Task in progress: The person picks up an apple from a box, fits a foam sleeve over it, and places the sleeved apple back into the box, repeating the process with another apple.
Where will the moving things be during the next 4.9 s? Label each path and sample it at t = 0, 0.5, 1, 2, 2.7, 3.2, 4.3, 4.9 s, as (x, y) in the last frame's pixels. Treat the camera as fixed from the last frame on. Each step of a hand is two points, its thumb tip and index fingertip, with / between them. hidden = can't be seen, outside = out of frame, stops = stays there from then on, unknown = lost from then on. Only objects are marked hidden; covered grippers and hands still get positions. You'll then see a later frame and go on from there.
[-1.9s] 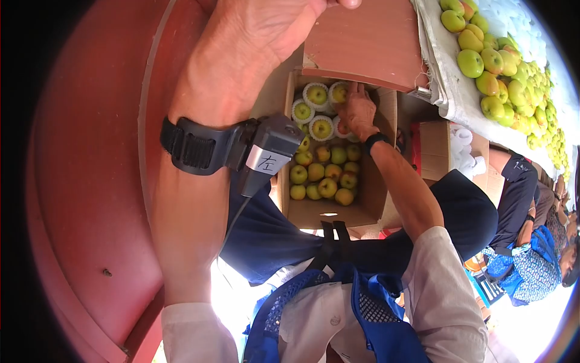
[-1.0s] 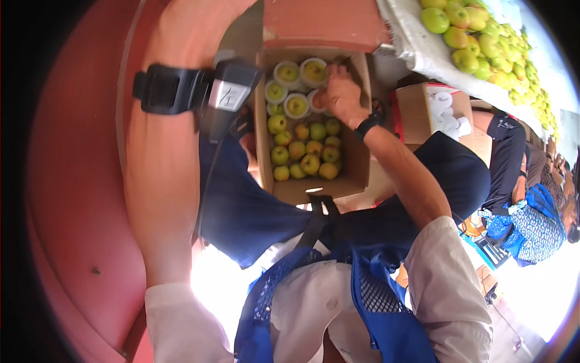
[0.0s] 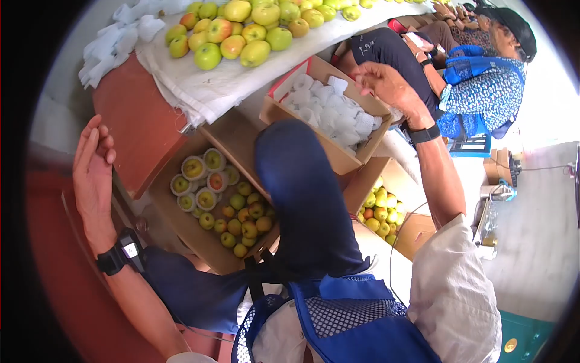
white foam net sleeve: hidden hidden hidden (186, 58) (127, 128) (133, 125) (122, 118) (129, 101)
folded white foam piece: hidden hidden hidden (162, 119) (156, 142) (172, 130) hidden hidden
left hand: (91, 135)/(100, 118) (98, 135)/(107, 121) (104, 137)/(114, 122) (117, 149)/(136, 135) (114, 148)/(118, 145) (117, 144)/(126, 129) (129, 129)/(130, 126) (127, 130)/(134, 119)
right hand: (359, 80)/(354, 78) (355, 111)/(353, 111) (347, 92)/(343, 80) (225, 65)/(193, 52) (154, 120)/(135, 118) (160, 118)/(151, 111) (142, 128)/(140, 119) (140, 131)/(136, 125)

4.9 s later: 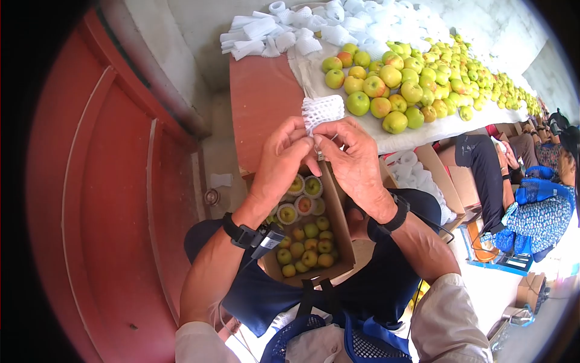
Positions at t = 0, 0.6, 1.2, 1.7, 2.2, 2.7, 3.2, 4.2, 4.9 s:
white foam net sleeve: (323, 113) (305, 120) (312, 128) (319, 134) (321, 126) (301, 125) (306, 129) (313, 148) (319, 157)
left hand: (311, 133)/(319, 129) (287, 121)/(301, 115) (292, 124)/(307, 111) (293, 126)/(311, 115) (277, 119)/(297, 111) (266, 110)/(284, 110) (276, 112)/(291, 116) (283, 116)/(303, 124) (306, 131)/(323, 119)
right hand: (320, 142)/(318, 134) (347, 120)/(336, 118) (341, 141)/(331, 139) (355, 130)/(351, 128) (361, 124)/(360, 124) (340, 133)/(340, 133) (344, 127)/(340, 124) (334, 137)/(318, 135) (341, 127)/(322, 121)

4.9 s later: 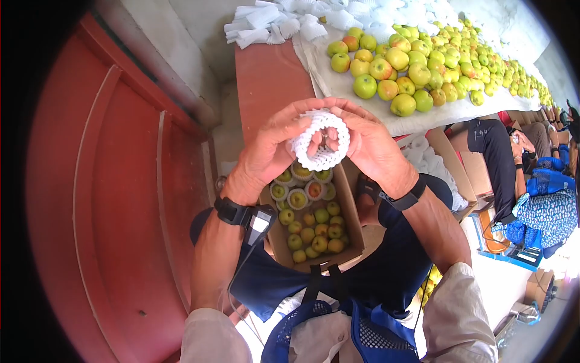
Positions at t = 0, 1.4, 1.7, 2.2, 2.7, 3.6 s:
white foam net sleeve: (321, 140) (324, 138) (321, 133) (313, 118) (310, 116) (325, 140)
folded white foam piece: hidden hidden hidden (352, 132) (340, 143) hidden
left hand: (305, 114)/(324, 102) (297, 113)/(323, 104) (292, 111)/(316, 98) (293, 106)/(303, 91) (303, 106)/(309, 86) (295, 129)/(302, 112)
right hand: (342, 109)/(324, 104) (345, 111)/(321, 102) (343, 109)/(322, 102) (347, 107)/(341, 98) (324, 122)/(327, 114) (335, 146)/(330, 146)

